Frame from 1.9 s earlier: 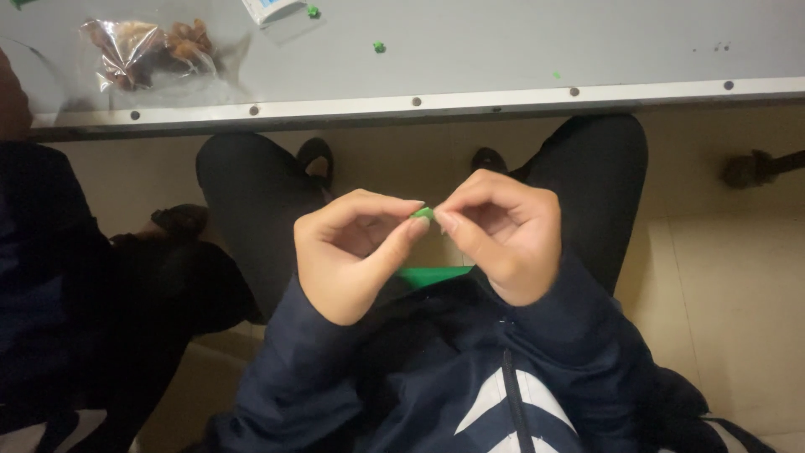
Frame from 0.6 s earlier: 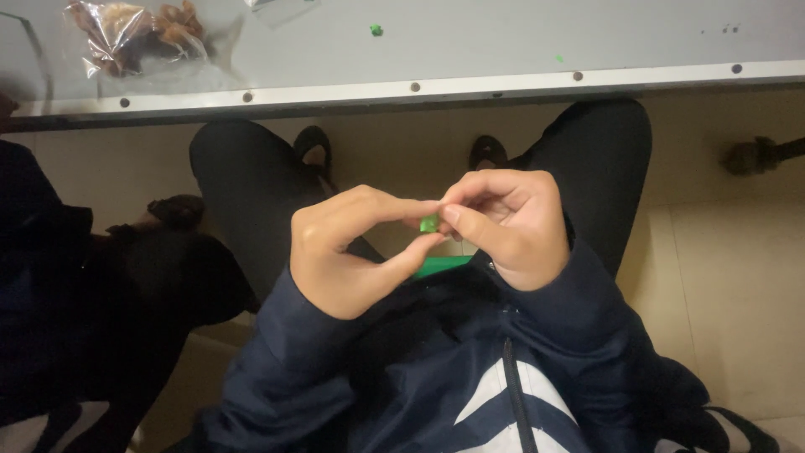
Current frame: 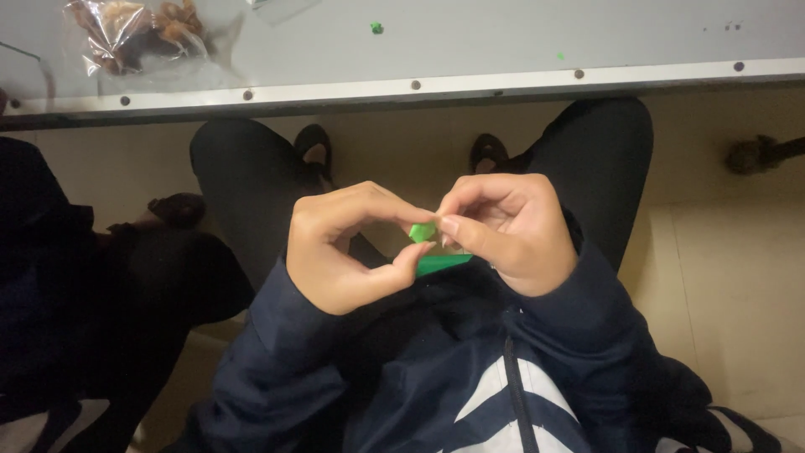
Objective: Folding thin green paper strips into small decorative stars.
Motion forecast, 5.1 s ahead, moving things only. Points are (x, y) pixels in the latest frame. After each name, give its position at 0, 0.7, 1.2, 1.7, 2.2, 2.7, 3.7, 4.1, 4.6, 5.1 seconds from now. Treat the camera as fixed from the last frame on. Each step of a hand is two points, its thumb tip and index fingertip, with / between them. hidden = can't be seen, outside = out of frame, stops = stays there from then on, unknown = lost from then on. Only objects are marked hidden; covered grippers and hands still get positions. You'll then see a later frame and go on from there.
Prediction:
green folded paper star: (423, 232) (424, 223) (428, 233) (426, 225) (428, 231) (424, 225) (433, 213) (438, 207) (431, 214) (436, 220)
left hand: (429, 242)/(431, 225) (432, 234)/(429, 212) (432, 253)/(427, 227) (449, 243)/(431, 202) (450, 233)/(440, 217) (448, 237)/(428, 205) (421, 217)/(418, 226) (439, 225)/(430, 196) (430, 221)/(432, 217) (436, 228)/(439, 220)
right hand: (440, 219)/(437, 230) (442, 216)/(436, 227) (441, 221)/(437, 229) (441, 217)/(437, 222) (447, 221)/(444, 231) (437, 215)/(432, 223) (436, 223)/(431, 219) (441, 210)/(442, 215) (442, 214)/(436, 210) (446, 219)/(446, 222)

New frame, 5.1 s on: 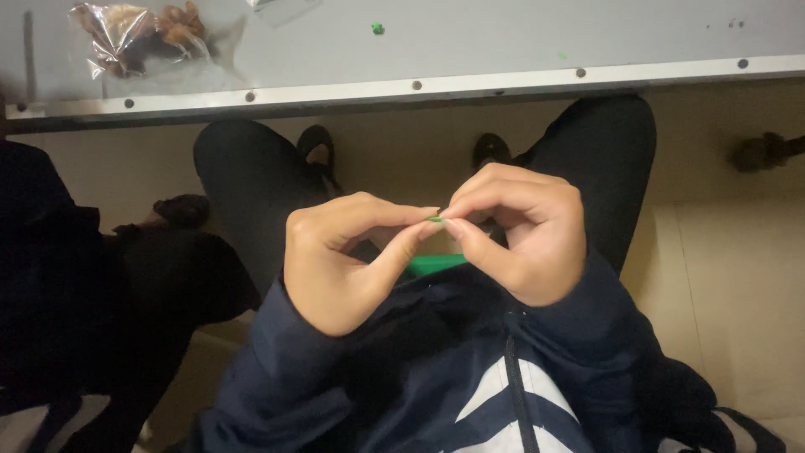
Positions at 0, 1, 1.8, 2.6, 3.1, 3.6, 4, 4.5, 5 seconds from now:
green folded paper star: (434, 219) (436, 224) (438, 217) (434, 212) (419, 186) (427, 201) (446, 201) (446, 213) (445, 217)
left hand: (433, 227)/(437, 219) (431, 225)/(431, 228) (434, 221)/(433, 222) (426, 211)/(426, 215) (415, 185)/(418, 169) (423, 197)/(411, 159) (432, 210)/(428, 197) (433, 215)/(433, 209) (437, 217)/(436, 216)
right hand: (445, 219)/(444, 221) (443, 224)/(444, 233) (441, 225)/(439, 229) (442, 213)/(434, 223) (493, 112)/(485, 87) (423, 205)/(424, 190) (443, 209)/(449, 183) (455, 220)/(451, 202) (452, 219)/(450, 209)

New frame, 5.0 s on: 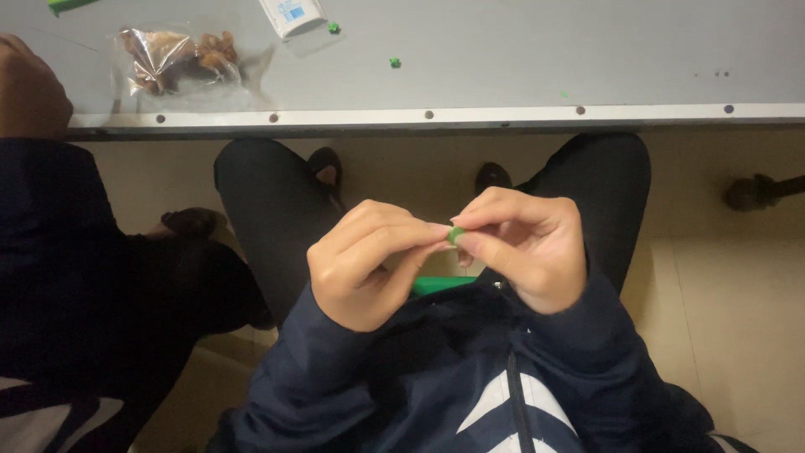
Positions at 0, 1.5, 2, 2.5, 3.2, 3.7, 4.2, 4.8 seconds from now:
green folded paper star: (454, 235) (456, 256) (455, 266) (449, 281) (451, 271) (451, 270) (454, 275) (456, 264)
left hand: (447, 235)/(447, 233) (440, 254)/(442, 253) (441, 263)/(442, 263) (427, 274)/(431, 278) (433, 273)/(438, 271) (440, 271)/(437, 273) (438, 271)/(437, 274) (443, 264)/(443, 264)
right hand: (459, 238)/(459, 229) (449, 270)/(455, 248) (443, 280)/(449, 260) (437, 297)/(444, 274) (429, 288)/(448, 266) (428, 290)/(450, 267) (452, 298)/(446, 250) (456, 275)/(462, 258)

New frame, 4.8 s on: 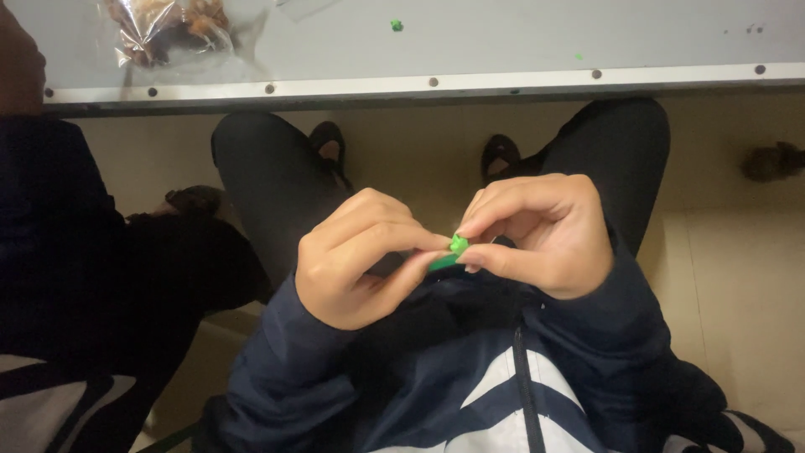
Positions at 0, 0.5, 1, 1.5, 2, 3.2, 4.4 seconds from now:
left hand: (445, 244)/(445, 244) (444, 246)/(444, 246) (445, 241)/(442, 249) (435, 243)/(438, 248) (446, 247)/(448, 243) (444, 244)/(445, 254) (430, 246)/(428, 251)
right hand: (458, 256)/(465, 237) (454, 265)/(463, 243) (453, 270)/(461, 246) (452, 270)/(459, 243) (453, 273)/(468, 243) (456, 268)/(463, 250) (453, 265)/(471, 240)

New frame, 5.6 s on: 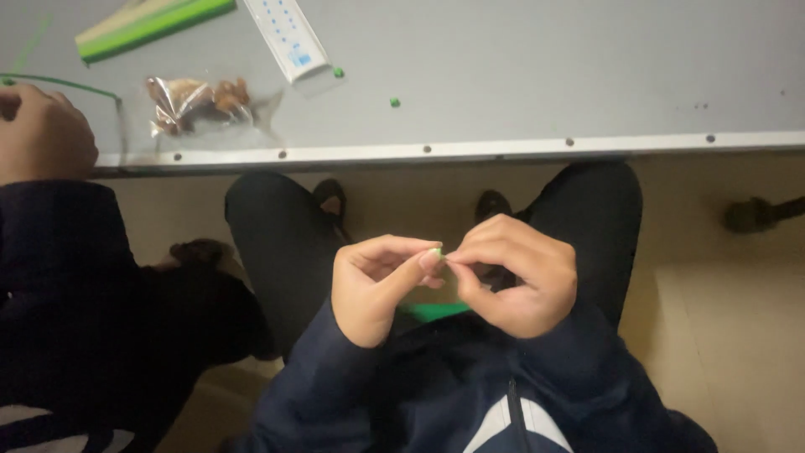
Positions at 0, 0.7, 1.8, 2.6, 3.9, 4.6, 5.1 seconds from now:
green folded paper star: (436, 253) hidden (378, 98) stops
clear plastic bag of brown snacks: (203, 104) (203, 104) (221, 103) (259, 104) (237, 100) stops
left hand: (436, 258)/(436, 246) (380, 94)/(374, 88) (190, 123)/(208, 70) (236, 95)/(238, 59) (268, 123)/(251, 117) (263, 135)/(230, 131) (481, 396)/(416, 304)
right hand: (448, 257)/(449, 264) (461, 223)/(462, 219) (457, 223)/(457, 228) (455, 224)/(455, 230) (450, 227)/(451, 232) stops

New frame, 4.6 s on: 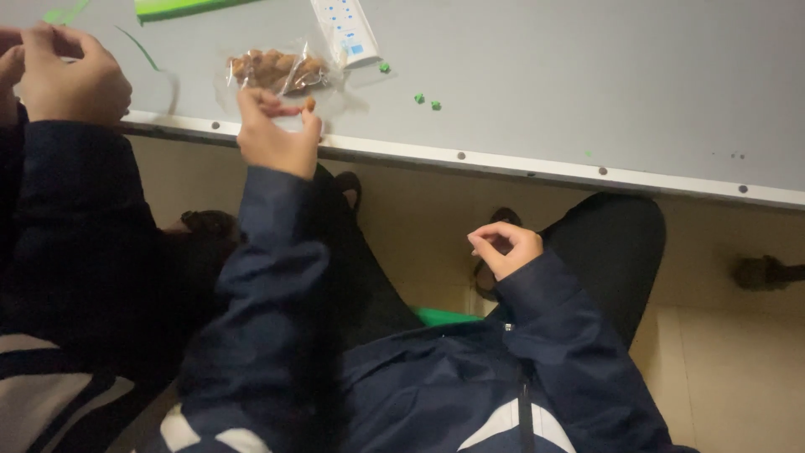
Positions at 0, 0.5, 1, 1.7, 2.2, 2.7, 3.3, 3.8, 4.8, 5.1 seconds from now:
bundle of green and cream paper strips: (189, 6) (189, 6) (189, 6) (189, 6) (189, 6) (189, 6) outside outside outside outside
left hand: (305, 115)/(276, 106) (524, 398)/(459, 300) outside/(615, 405) (343, 243)/(274, 183) (239, 7)/(256, 21) (263, 2)/outside outside outside outside outside
right hand: (474, 239)/(472, 235) (472, 242)/(470, 240) (473, 237)/(471, 241) (486, 240)/(473, 231) (494, 254)/(480, 267) (483, 255)/(470, 260) (478, 240)/(465, 244) (476, 240)/(463, 246) (477, 245)/(462, 250) (477, 247)/(461, 251)

